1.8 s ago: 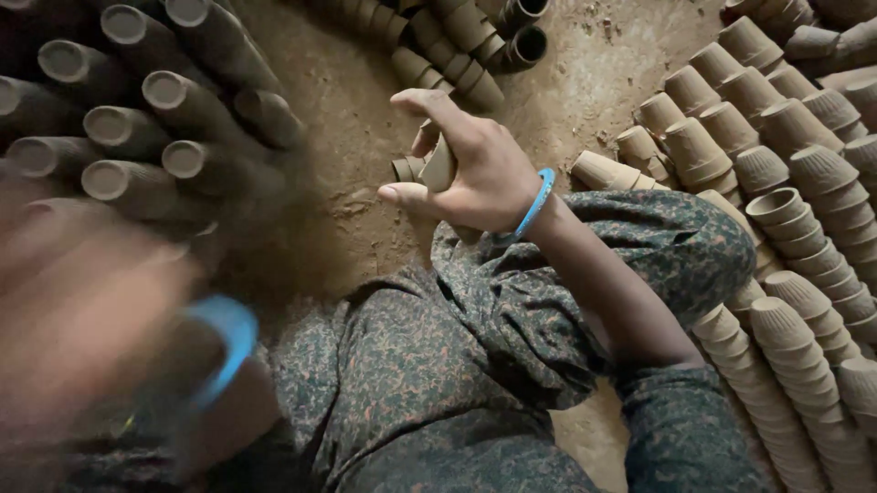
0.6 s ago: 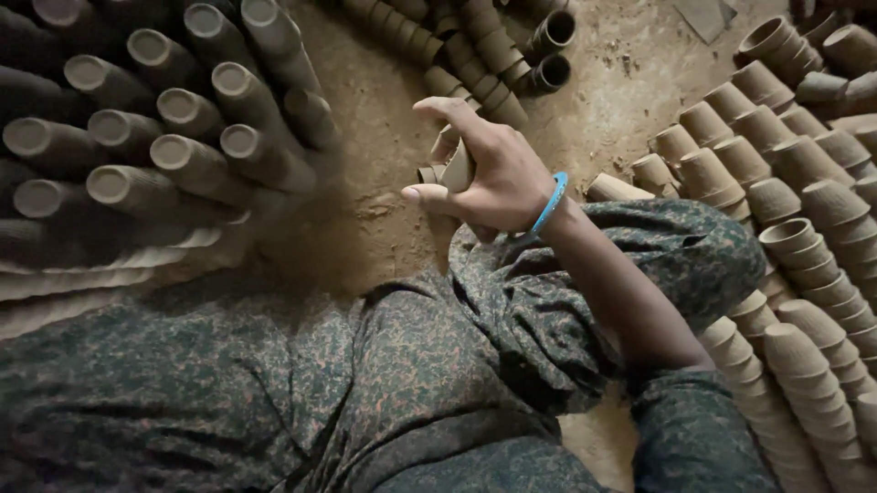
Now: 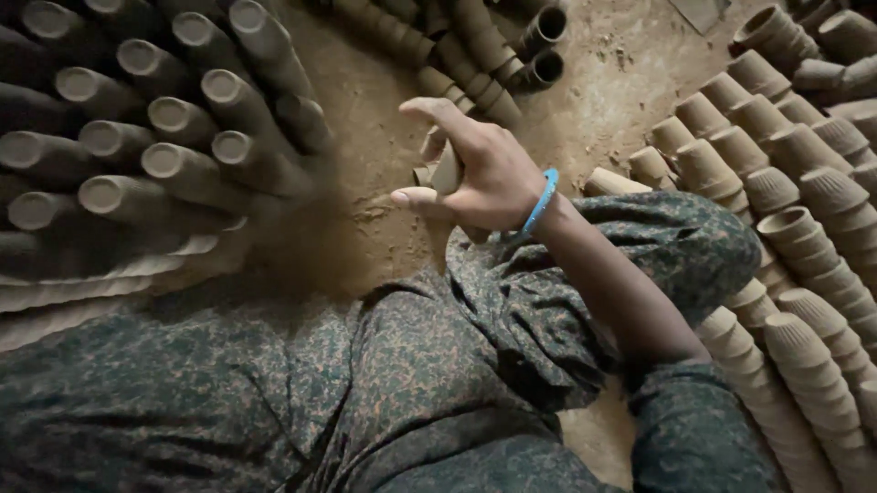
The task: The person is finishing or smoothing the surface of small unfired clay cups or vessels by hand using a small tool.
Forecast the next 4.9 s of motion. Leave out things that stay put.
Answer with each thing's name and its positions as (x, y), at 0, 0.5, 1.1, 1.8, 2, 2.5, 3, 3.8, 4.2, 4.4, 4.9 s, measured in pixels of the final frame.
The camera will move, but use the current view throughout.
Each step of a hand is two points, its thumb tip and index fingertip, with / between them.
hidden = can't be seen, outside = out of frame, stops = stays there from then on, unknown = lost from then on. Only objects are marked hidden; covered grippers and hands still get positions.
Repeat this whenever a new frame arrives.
sandpaper sheet: (445, 168) (441, 166) (458, 157) (482, 159) (482, 164) (467, 166) (409, 189) (416, 229) (394, 200) (401, 187) (426, 152)
ribbed clay cup: (423, 177) (423, 177) (423, 177) (420, 184) (407, 191) (368, 211) (375, 174) (356, 186) (354, 185) (350, 174) (380, 206)
left hand: (299, 284)/(311, 272) (295, 304)/(316, 291) (244, 126)/(293, 123) (412, 201)/(416, 193) (399, 203)/(404, 204) (378, 211)/(362, 211) (353, 178)/(356, 175) (338, 181)/(339, 176) (333, 172)/(334, 166) (330, 182)/(323, 162) (347, 174)/(365, 155)
right hand: (398, 203)/(406, 105) (398, 203)/(405, 101) (405, 190)/(417, 97) (420, 188)/(446, 78) (419, 194)/(448, 78) (410, 193)/(425, 96) (383, 216)/(392, 182) (368, 207)/(374, 205) (360, 217)/(374, 201) (363, 210)/(375, 189) (375, 159)/(410, 87)

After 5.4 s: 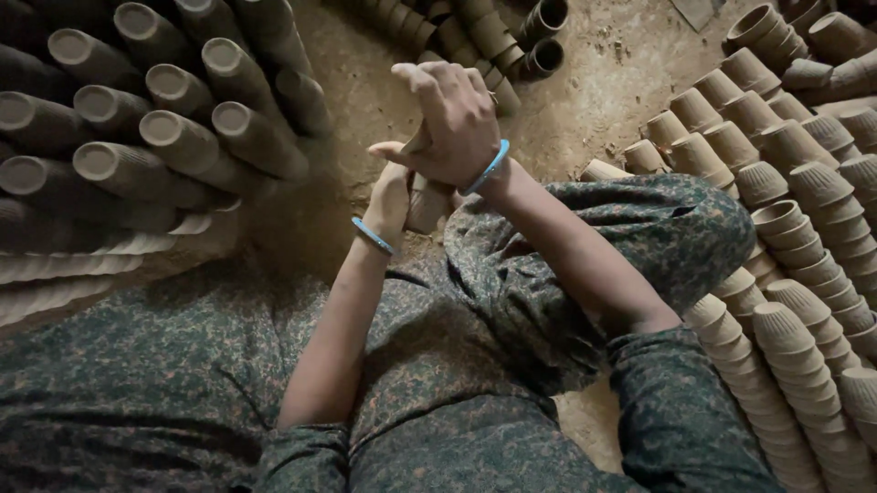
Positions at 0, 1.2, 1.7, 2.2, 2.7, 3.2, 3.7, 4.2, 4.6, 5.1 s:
sandpaper sheet: hidden (435, 132) (428, 145) (429, 159) (420, 160) (415, 164) (423, 162) (410, 177) stops
ribbed clay cup: (426, 204) (399, 159) (389, 178) (388, 201) (401, 205) (397, 207) (396, 205) (302, 75) (303, 66) (309, 83)
left hand: (411, 142)/(443, 152) (430, 185)/(381, 118) (414, 190)/(393, 165) (417, 226)/(407, 194) (405, 203)/(392, 189) (405, 219)/(389, 187) (409, 221)/(407, 188) (327, 94)/(312, 66) (319, 76)/(313, 64) (360, 143)/(382, 142)
right hand: (367, 152)/(401, 64) (411, 153)/(405, 118) (395, 160)/(398, 150) (398, 173)/(403, 166) (396, 168)/(408, 168) (397, 175)/(406, 176) (404, 185)/(410, 175) (398, 187)/(415, 161) (392, 185)/(410, 157) (374, 195)/(387, 107)

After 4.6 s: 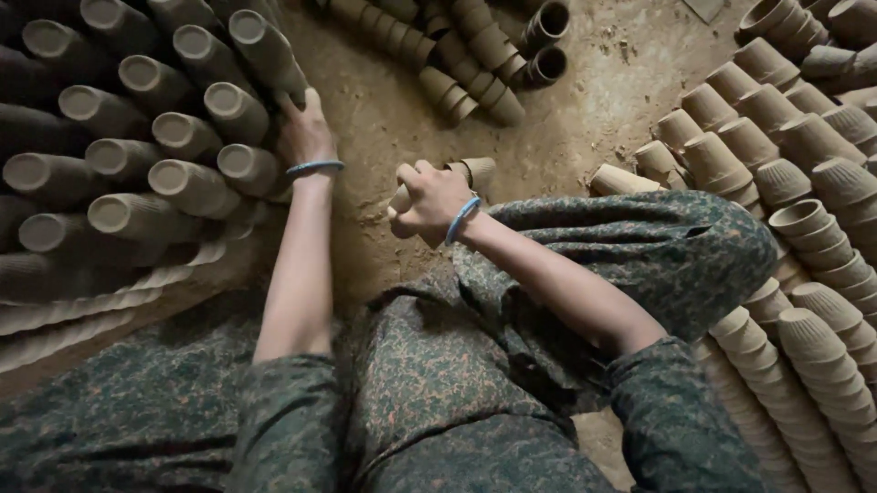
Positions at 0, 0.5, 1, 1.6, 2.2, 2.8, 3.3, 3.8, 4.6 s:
sandpaper sheet: (400, 200) (401, 206) (401, 215) (422, 219) (439, 223) (415, 167) hidden hidden hidden
ribbed clay cup: (295, 103) (293, 134) stops
nested ribbed clay cups: hidden (375, 189) (382, 210) (374, 222) (395, 216) (346, 166) (331, 152) (352, 150) (336, 150)
left hand: (314, 105)/(307, 94) (355, 172)/(376, 169) (359, 181)/(370, 201) (360, 189)/(374, 212) (356, 194)/(366, 195) (329, 181)/(348, 154) (369, 174)/(318, 137) (381, 177)/(345, 143) (375, 172)/(334, 143)
right hand: (390, 210)/(405, 182) (368, 229)/(375, 143) (375, 223)/(379, 182) (369, 240)/(372, 199) (381, 157)/(374, 205) (424, 132)/(405, 122) (393, 195)/(382, 135) (398, 177)/(397, 98) (381, 196)/(379, 128)

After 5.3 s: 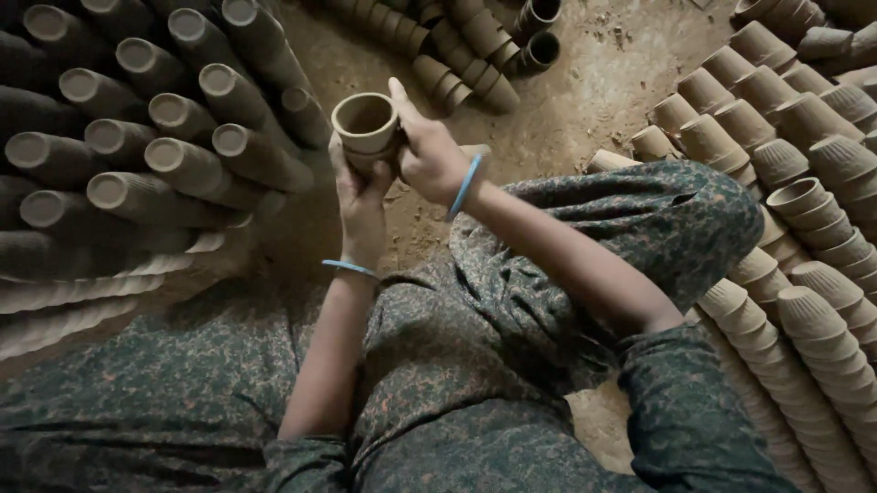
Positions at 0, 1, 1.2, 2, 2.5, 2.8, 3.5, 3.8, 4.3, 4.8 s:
sandpaper sheet: hidden (402, 121) (387, 132) (399, 152) (373, 140) (336, 134) (344, 148) (365, 146) (348, 147) (392, 152)
nested ribbed clay cups: (366, 130) (341, 143) (341, 137) (356, 149) (331, 145) (328, 209) (316, 230) (320, 227) (366, 183) (337, 184)
left hand: (380, 159)/(344, 122) (311, 157)/(341, 134) (319, 149)/(331, 122) (365, 166)/(344, 126) (319, 154)/(321, 131) (319, 156)/(347, 180) (318, 171)/(336, 165) (305, 165)/(327, 159) (322, 145)/(358, 155) (288, 150)/(318, 168)
right hand: (405, 141)/(391, 68) (417, 128)/(390, 110) (401, 141)/(383, 115) (397, 152)/(369, 129) (406, 158)/(374, 115) (389, 146)/(351, 116) (362, 207)/(317, 186) (369, 198)/(321, 176) (392, 165)/(360, 127) (376, 198)/(354, 163)

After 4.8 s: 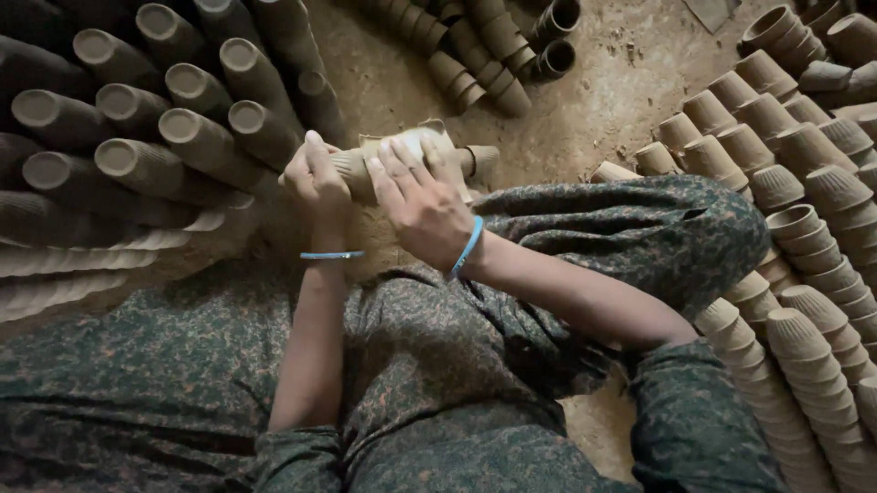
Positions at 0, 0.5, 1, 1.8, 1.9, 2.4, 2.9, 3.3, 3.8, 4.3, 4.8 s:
sandpaper sheet: (418, 145) (407, 167) (387, 159) (403, 166) (402, 164) (358, 149) (365, 142) (390, 118) (410, 116) (438, 120) (499, 46)
nested ribbed clay cups: (356, 173) (351, 170) (372, 187) (368, 195) (363, 195) (325, 181) (376, 251) (363, 231) (341, 183) (346, 146) (352, 132)
left hand: (311, 134)/(338, 155) (303, 131)/(329, 152) (327, 135)/(351, 159) (324, 142)/(357, 165) (320, 140)/(355, 162) (315, 148)/(338, 154) (382, 157)/(402, 138) (374, 181)/(384, 171) (331, 171)/(345, 159) (301, 140)/(323, 146) (360, 131)/(349, 108)
right hand: (397, 190)/(379, 152) (389, 209)/(367, 169) (412, 187)/(390, 124) (415, 171)/(392, 105) (414, 168)/(393, 103) (400, 188)/(369, 145) (408, 215)/(364, 215) (398, 207)/(365, 187) (401, 198)/(380, 167) (439, 148)/(422, 134) (535, 92)/(507, 56)

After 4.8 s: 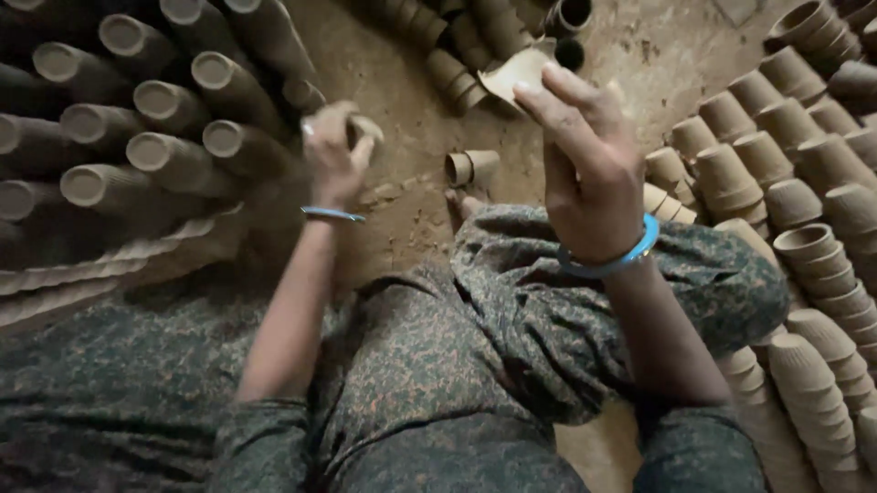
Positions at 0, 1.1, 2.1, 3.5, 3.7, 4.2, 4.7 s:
sandpaper sheet: (515, 75) (528, 67) (474, 71) (406, 253) (411, 249) (411, 225) (410, 196)
nested ribbed clay cups: (356, 134) (271, 84) (298, 84) stops
ribbed clay cup: hidden hidden (397, 144) (379, 220) (391, 221) (390, 210) (388, 209)
left hand: (364, 135)/(352, 112) (344, 96)/(344, 94) (362, 128)/(393, 120) (362, 180)/(382, 195) (375, 189)/(381, 209) (374, 180)/(389, 198) (357, 182)/(367, 192)
right hand: (553, 126)/(524, 89) (562, 115)/(542, 80) (499, 116)/(493, 85) (369, 275)/(375, 185) (376, 261)/(388, 174) (380, 245)/(387, 172) (382, 213)/(381, 179)

